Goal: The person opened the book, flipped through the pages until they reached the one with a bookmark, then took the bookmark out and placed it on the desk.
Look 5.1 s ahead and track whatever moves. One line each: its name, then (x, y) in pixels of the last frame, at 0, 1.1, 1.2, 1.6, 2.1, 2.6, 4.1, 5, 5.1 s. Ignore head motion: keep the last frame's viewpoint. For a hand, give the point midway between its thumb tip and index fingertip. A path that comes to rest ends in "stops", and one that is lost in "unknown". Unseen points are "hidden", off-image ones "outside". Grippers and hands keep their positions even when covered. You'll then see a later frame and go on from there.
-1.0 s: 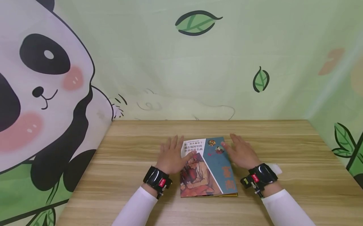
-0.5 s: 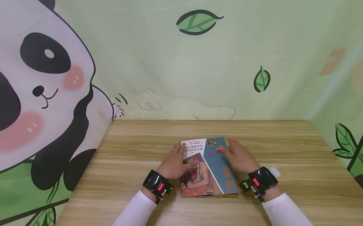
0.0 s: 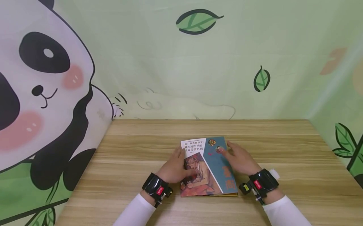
left hand: (188, 155) (188, 160) (188, 161) (188, 160) (188, 160) (188, 161) (193, 160) (203, 153) (204, 152)

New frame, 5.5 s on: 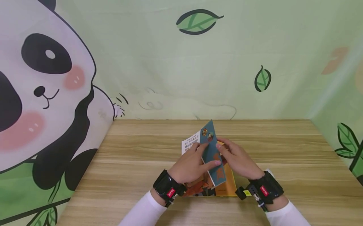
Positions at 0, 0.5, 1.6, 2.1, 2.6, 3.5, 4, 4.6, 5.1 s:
left hand: (209, 148) (209, 144) (204, 145) (203, 146) (200, 145) (203, 145) (201, 148) (197, 148) (194, 150)
right hand: (211, 140) (209, 140) (206, 140) (206, 142) (205, 145) (206, 158) (207, 160) (207, 161) unknown

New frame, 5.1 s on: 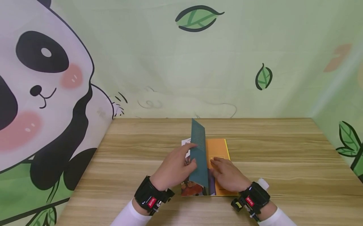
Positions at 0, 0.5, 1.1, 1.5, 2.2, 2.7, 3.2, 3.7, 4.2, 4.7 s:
illustrated paperback book with teal cover: (205, 164) (204, 163) (203, 163) (202, 163) (200, 163) (197, 162) (194, 162) (192, 163) (190, 163) (188, 164)
left hand: (194, 149) (191, 151) (187, 151) (183, 151) (179, 151) (173, 151) (167, 151) (163, 152) (158, 152) (153, 153)

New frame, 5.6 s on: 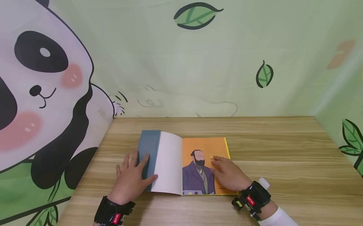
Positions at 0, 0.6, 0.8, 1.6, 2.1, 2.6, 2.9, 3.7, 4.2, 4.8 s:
left hand: (153, 160) (162, 162) (167, 162) (184, 163) stops

